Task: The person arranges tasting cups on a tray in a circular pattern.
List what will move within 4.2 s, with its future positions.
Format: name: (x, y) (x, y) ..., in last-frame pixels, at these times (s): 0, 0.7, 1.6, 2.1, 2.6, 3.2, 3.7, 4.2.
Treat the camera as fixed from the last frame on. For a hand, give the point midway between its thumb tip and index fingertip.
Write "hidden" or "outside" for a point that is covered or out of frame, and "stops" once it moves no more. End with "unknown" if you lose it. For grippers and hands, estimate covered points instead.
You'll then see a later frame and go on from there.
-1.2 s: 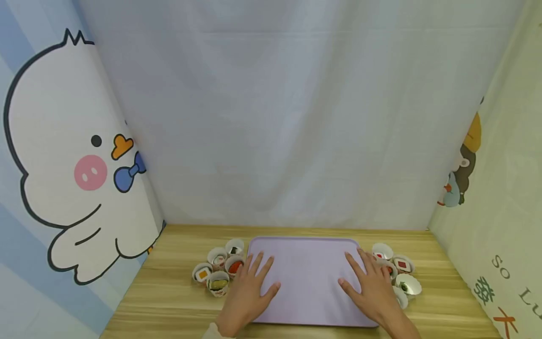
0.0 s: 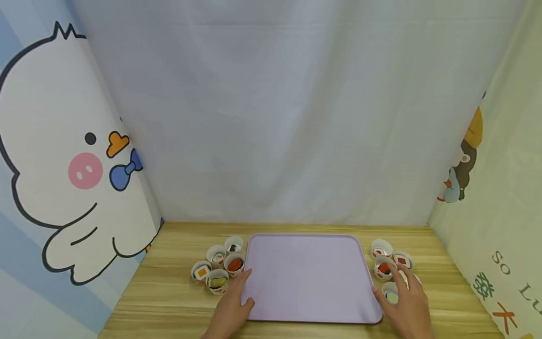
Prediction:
white cup with pale green food: (390, 293) (390, 293) (394, 295) (391, 295) (391, 295) (390, 282) (371, 265) (350, 255)
right hand: (371, 270) (386, 278) (386, 285) (381, 286) (379, 284) (378, 273) (360, 256) (341, 245)

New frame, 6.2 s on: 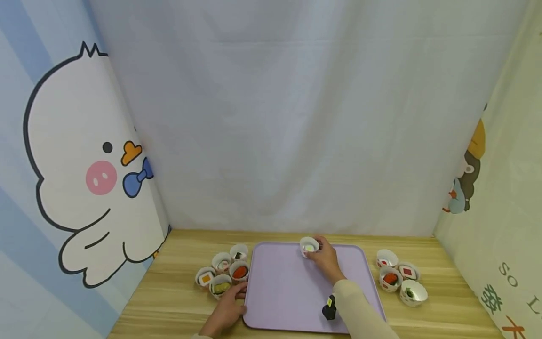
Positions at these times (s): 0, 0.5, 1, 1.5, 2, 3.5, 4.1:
right hand: (304, 242) (308, 240) (320, 235) (340, 240) (363, 249) (408, 274) (402, 279)

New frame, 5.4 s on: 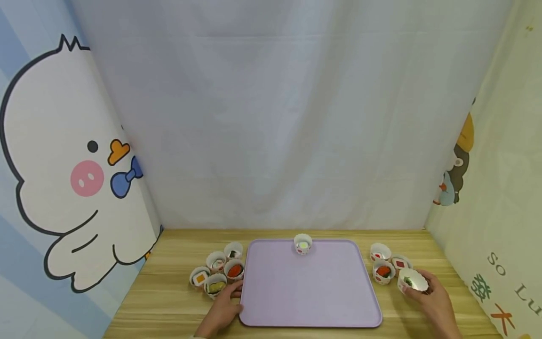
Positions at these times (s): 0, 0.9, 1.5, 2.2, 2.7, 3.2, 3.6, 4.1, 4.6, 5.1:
white cup with dark green food: (412, 282) (389, 266) (360, 254) (338, 248) (330, 248) (325, 250) stops
right hand: (397, 272) (376, 259) (349, 246) (328, 243) (321, 242) (318, 245) (316, 244) (316, 244) (319, 241) (329, 241)

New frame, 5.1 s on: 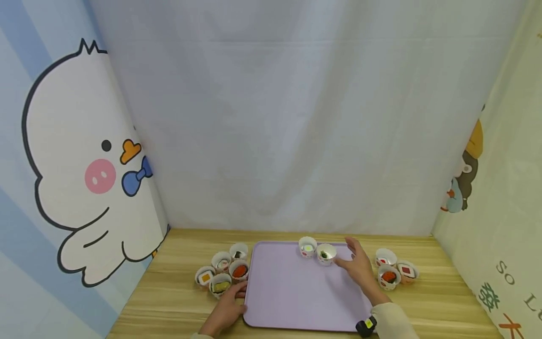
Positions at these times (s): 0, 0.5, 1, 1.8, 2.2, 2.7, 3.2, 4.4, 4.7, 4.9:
cup with red-centered sushi roll: (407, 272) (407, 272) (407, 272) (407, 272) (407, 272) (407, 272) (407, 272) (410, 271) (416, 267) (420, 264)
right hand: (334, 244) (347, 243) (363, 246) (398, 249) (408, 252) (406, 262) (399, 264) (397, 262) (402, 258) (405, 254)

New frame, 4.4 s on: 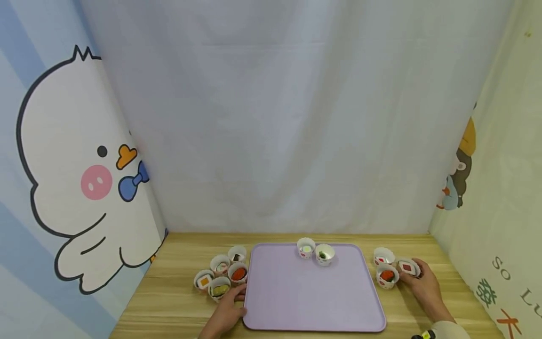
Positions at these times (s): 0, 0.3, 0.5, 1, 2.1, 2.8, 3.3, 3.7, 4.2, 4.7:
cup with red-centered sushi roll: (408, 269) (414, 265) (417, 262) (423, 258) (380, 254) (356, 262) (348, 267) (342, 266) (337, 268) (336, 269)
right hand: (395, 261) (400, 256) (403, 253) (408, 248) (367, 246) (347, 255) (340, 259) (334, 258) (328, 260) (327, 261)

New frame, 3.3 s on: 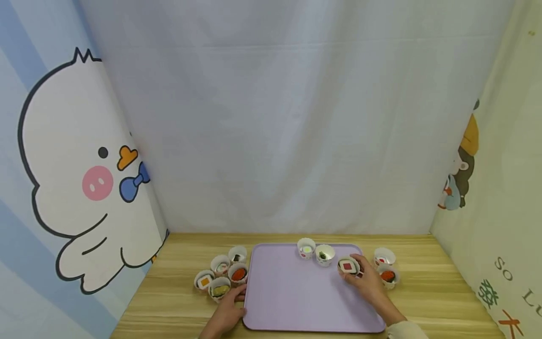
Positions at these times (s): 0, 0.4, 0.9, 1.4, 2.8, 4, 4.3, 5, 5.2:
cup with red-centered sushi roll: (348, 267) (342, 267) (337, 268) stops
right hand: (340, 260) (334, 259) (329, 260) (327, 261) (337, 249) (369, 246) (377, 250) (387, 260) (385, 263)

